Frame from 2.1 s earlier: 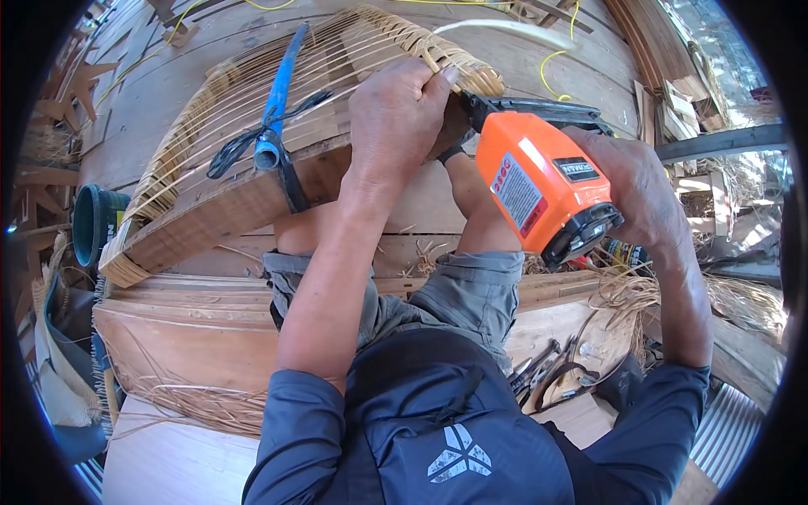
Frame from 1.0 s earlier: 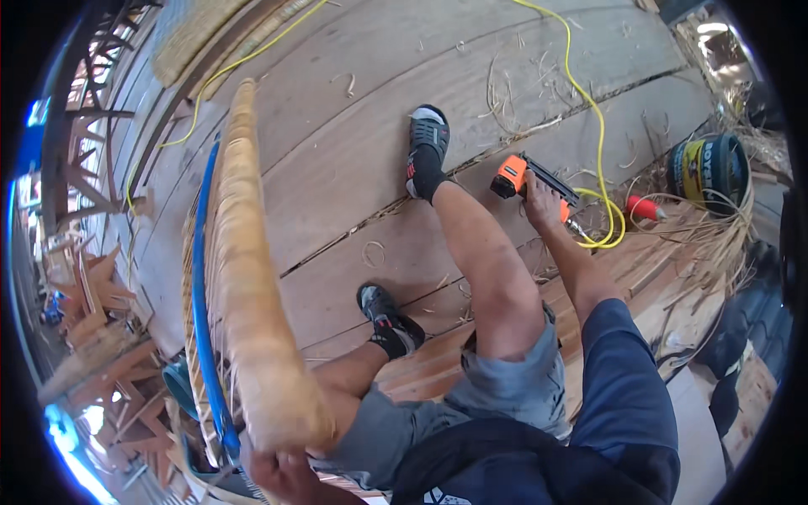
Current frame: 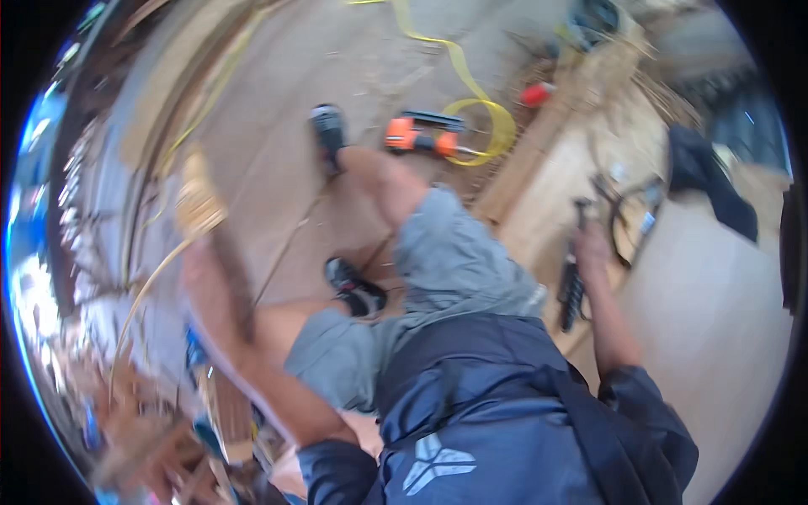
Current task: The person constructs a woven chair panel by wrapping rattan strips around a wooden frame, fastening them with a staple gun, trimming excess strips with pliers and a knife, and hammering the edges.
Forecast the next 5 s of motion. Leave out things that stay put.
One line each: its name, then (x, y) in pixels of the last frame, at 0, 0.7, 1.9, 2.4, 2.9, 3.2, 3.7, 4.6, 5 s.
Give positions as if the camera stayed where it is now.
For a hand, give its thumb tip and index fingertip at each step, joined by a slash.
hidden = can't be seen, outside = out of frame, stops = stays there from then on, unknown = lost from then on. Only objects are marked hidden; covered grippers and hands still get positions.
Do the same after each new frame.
wooden chair frame wrapped in rattan, with blue pipe: (212, 284) (194, 313) (212, 295) (212, 293) (183, 319) (171, 314) (161, 295) (179, 296) (212, 273)
black-handled hammer: (574, 268) (492, 221) (451, 201) (518, 261) (518, 261) hidden hidden hidden hidden
cutting pliers with black loop handles: hidden hidden hidden (583, 251) (570, 252) (365, 229) (283, 231) hidden hidden
long curved rattan strip: (140, 290) (160, 272) (163, 270) (144, 285) (165, 287) (199, 313) (211, 360) (252, 319) (256, 404)
left hand: (205, 250)/(202, 241) (222, 218)/(212, 231) (212, 220)/(214, 232) (204, 229)/(204, 239) (177, 258)/(187, 249) (177, 260)/(189, 250) (193, 271)/(207, 260) (294, 288)/(272, 266) (267, 412)/(289, 404)
right hand: (576, 229)/(584, 228) (496, 192)/(480, 168) (471, 222)/(482, 220) (573, 279)/(587, 260) (559, 230)/(561, 228) (344, 233)/(369, 245) (256, 230)/(296, 248) (546, 211)/(551, 186) (327, 128)/(336, 131)

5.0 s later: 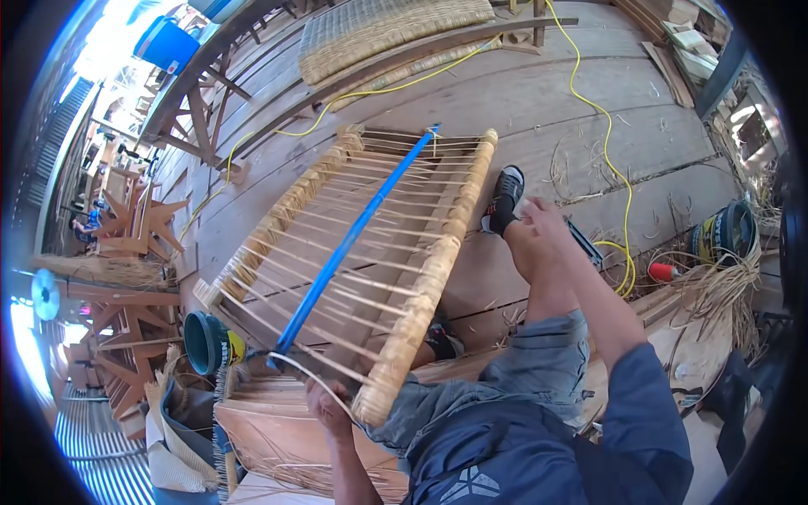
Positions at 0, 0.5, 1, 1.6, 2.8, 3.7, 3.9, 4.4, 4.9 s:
wooden chair frame wrapped in rattan, with blue pipe: (360, 246) (360, 247) (352, 258) (400, 225) (315, 157) (338, 120) (340, 117) (337, 120) (335, 166)
long curved rattan strip: (314, 377) (322, 384) (286, 376) hidden hidden hidden hidden hidden hidden
left hand: (326, 393)/(342, 395) (358, 427)/(339, 409) (309, 416)/(296, 396) (256, 370)/(259, 365) (219, 177)/(197, 163) (379, 55)/(352, 40) (378, 53)/(353, 40) (385, 54)/(365, 47) (453, 113)/(416, 105)
right hand: (525, 203)/(525, 207) (465, 187)/(470, 191) (489, 194)/(489, 197) (557, 150)/(547, 165) (419, 22)/(417, 28) (413, 23)/(408, 30) (410, 20)/(405, 29) (408, 25)/(402, 34) (465, 73)/(451, 80)

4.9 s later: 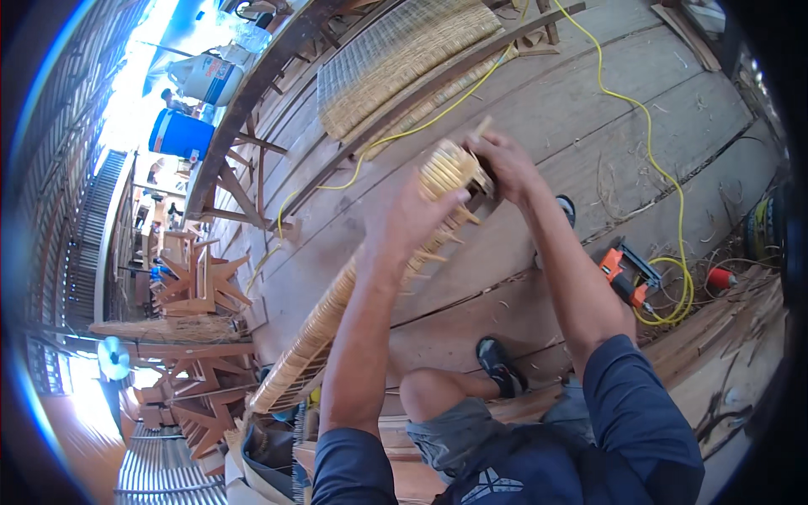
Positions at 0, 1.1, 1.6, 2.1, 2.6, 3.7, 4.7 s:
wooden chair frame wrapped in rattan, with blue pipe: (356, 278) (422, 374) (388, 391) (363, 398) (370, 401) (376, 386) (367, 365)
left hand: (464, 195)/(425, 186) (520, 457)/(503, 424) (429, 468)/(400, 452) (398, 478)/(371, 465) (422, 468)/(376, 461) (433, 459)/(400, 453) (437, 443)/(406, 437)
right hand: (468, 137)/(457, 145) (559, 433)/(551, 424) (424, 474)/(412, 472) (378, 491)/(369, 490) (384, 475)/(376, 473) (398, 453)/(397, 446) (413, 431)/(402, 426)

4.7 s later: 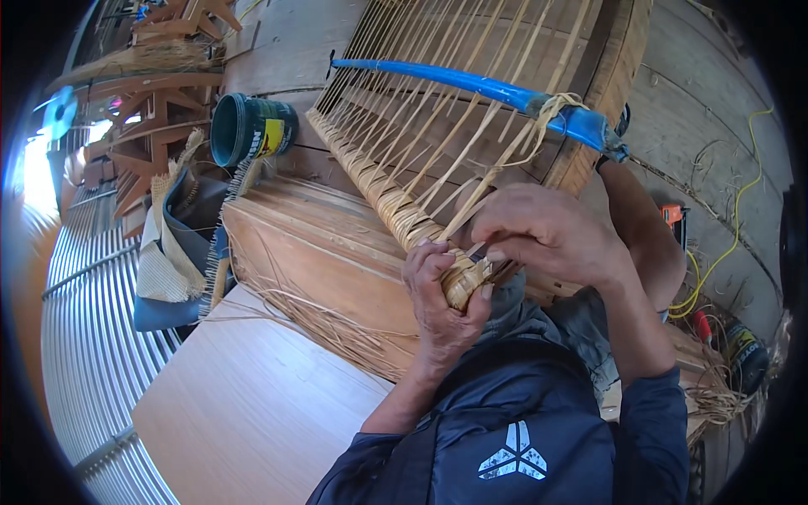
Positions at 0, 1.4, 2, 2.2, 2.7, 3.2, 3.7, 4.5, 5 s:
wooden chair frame wrapped in rattan, with blue pipe: (461, 101) (490, 107) (493, 109) (490, 109) (494, 109) (509, 112) (478, 103) (452, 103) (512, 107)
left hand: (483, 283)/(448, 255) (493, 287)/(455, 260) (495, 293)/(451, 252) (497, 290)/(450, 248) (493, 289)/(447, 249) (478, 298)/(438, 236) (502, 282)/(455, 245) (520, 291)/(480, 254) (510, 285)/(483, 253)
right hand: (493, 257)/(480, 238) (489, 248)/(476, 238) (490, 258)/(488, 257) (482, 262)/(477, 248) (470, 249)/(472, 241) (465, 254)/(460, 242) (506, 264)/(510, 252) (518, 293)/(508, 268) (545, 298)/(559, 246)

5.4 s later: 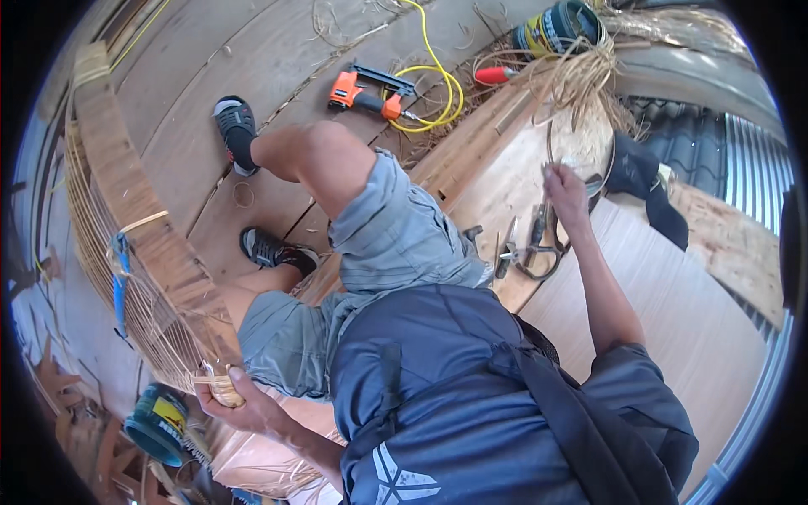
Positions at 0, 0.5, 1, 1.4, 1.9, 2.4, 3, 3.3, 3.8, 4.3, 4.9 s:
wooden chair frame wrapped in rattan, with blue pipe: (139, 246) (137, 294) (129, 322) (130, 319) (137, 310) (140, 310) (133, 307) (128, 291) (129, 246) (127, 230) (116, 238)
small knife: (506, 250) (425, 266) (218, 301) (184, 388) (142, 412) (173, 395) (176, 389) (163, 388) (468, 177) (509, 260) (509, 260)
left hand: (228, 371)/(200, 378) (252, 366)/(218, 378) (258, 360)/(221, 380) (262, 359)/(225, 385) (264, 360)/(232, 382) (263, 357)/(236, 377) (264, 351)/(227, 374) (262, 349)/(222, 367) (233, 365)/(208, 374) (211, 366)/(192, 367) (199, 365)/(184, 361)
right hand: (547, 172)/(543, 174) (535, 215)/(542, 206) (306, 270)/(270, 237) (231, 346)/(218, 346) (175, 369)/(175, 370) (224, 380)/(215, 360) (227, 369)/(219, 352) (212, 367)/(199, 350) (467, 187)/(471, 178) (551, 211)/(550, 211) (572, 161)/(570, 162)

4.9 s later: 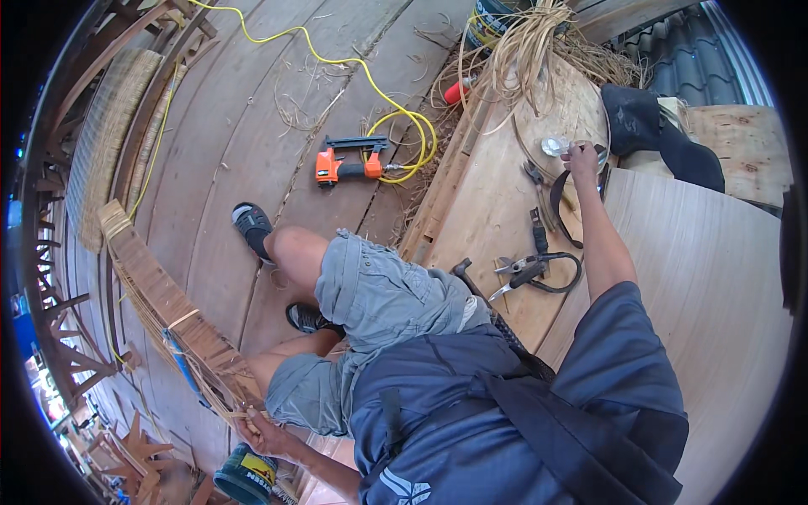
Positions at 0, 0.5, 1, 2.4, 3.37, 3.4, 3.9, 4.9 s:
wooden chair frame wrapped in rattan, with blue pipe: (174, 331) (177, 328) (184, 330) (189, 393) stops
thin white-tipped glue applicator stick: (571, 151) (576, 149) hidden (253, 373) (242, 366) (243, 364) (251, 370) (247, 375)
left hand: (248, 413)/(238, 411) (249, 409)/(239, 407) (271, 398)/(254, 397) (266, 395)/(251, 388) stops
right hand: (570, 142)/(571, 144) (579, 140)/(576, 141) (608, 140)/(602, 142) (253, 367)/(250, 367) (235, 357)/(231, 355) (236, 356)/(233, 353) (256, 368)/(249, 368) (252, 369)/(244, 373)

